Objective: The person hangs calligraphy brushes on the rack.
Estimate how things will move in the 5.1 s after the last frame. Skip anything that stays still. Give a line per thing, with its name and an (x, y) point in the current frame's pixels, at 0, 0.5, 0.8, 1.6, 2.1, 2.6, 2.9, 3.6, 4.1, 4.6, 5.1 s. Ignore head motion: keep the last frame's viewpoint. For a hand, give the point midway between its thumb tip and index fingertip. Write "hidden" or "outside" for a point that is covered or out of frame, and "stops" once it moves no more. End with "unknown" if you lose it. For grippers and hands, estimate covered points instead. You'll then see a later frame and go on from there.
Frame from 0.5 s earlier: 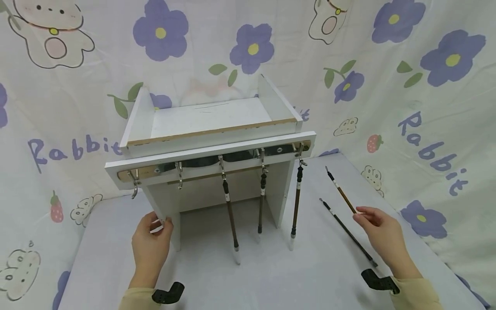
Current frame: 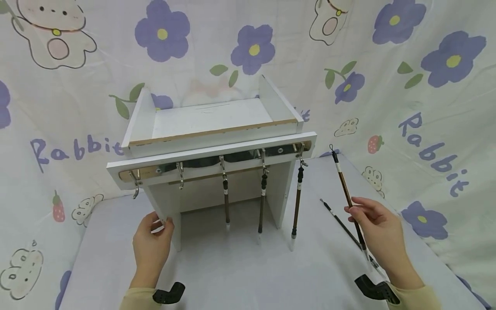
brown-handled calligraphy brush: (350, 205) (329, 206) (297, 208) (218, 231) (219, 228) (220, 225) (220, 225) (219, 225) (219, 226) (216, 226) (225, 230)
right hand: (347, 200) (324, 202) (295, 211) (230, 232) (228, 228) (229, 226) (228, 225) (227, 226) (228, 230) stops

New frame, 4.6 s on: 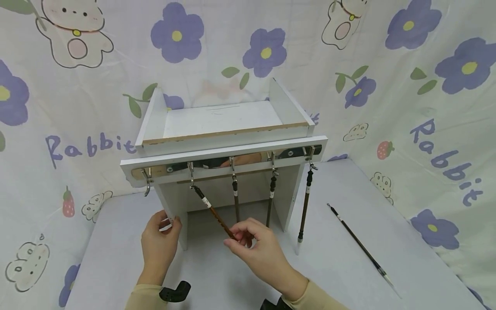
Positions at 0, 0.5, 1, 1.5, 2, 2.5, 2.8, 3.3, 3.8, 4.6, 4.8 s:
brown-handled calligraphy brush: (224, 226) (233, 231) (230, 221) (229, 220) (229, 221) (229, 220) (229, 219) (229, 218) (229, 217) (215, 226) (208, 226)
right hand: (234, 232) (237, 231) (237, 223) (236, 222) (237, 222) (238, 221) (240, 221) (241, 223) (240, 221) (223, 231) (216, 231)

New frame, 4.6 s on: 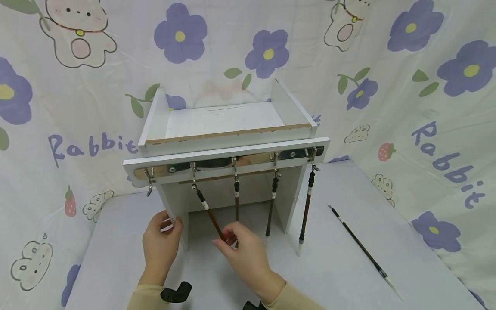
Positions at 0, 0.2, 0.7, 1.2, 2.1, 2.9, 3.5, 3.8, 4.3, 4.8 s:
brown-handled calligraphy brush: (216, 226) (209, 226) (205, 223) (201, 216) stops
dark-handled calligraphy brush: (363, 248) (363, 248) (363, 248) (363, 248) (363, 248) (361, 246) (360, 245) (363, 236) (363, 219) (342, 226)
right hand: (225, 232) (217, 231) (212, 229) (230, 240) (354, 220) (349, 231) (350, 232) (352, 223) (354, 209) (328, 211)

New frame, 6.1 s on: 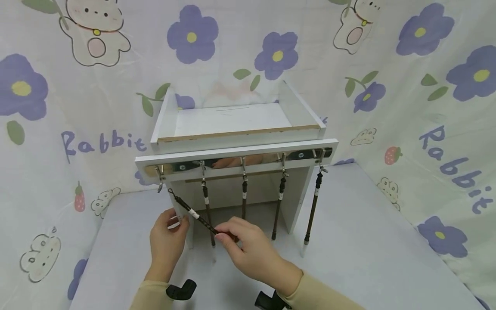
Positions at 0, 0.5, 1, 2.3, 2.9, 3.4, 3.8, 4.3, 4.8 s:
dark-handled calligraphy brush: (216, 232) (206, 234) (205, 231) (203, 231) (201, 228) stops
right hand: (223, 228) (212, 228) (211, 226) (211, 228) (209, 225) stops

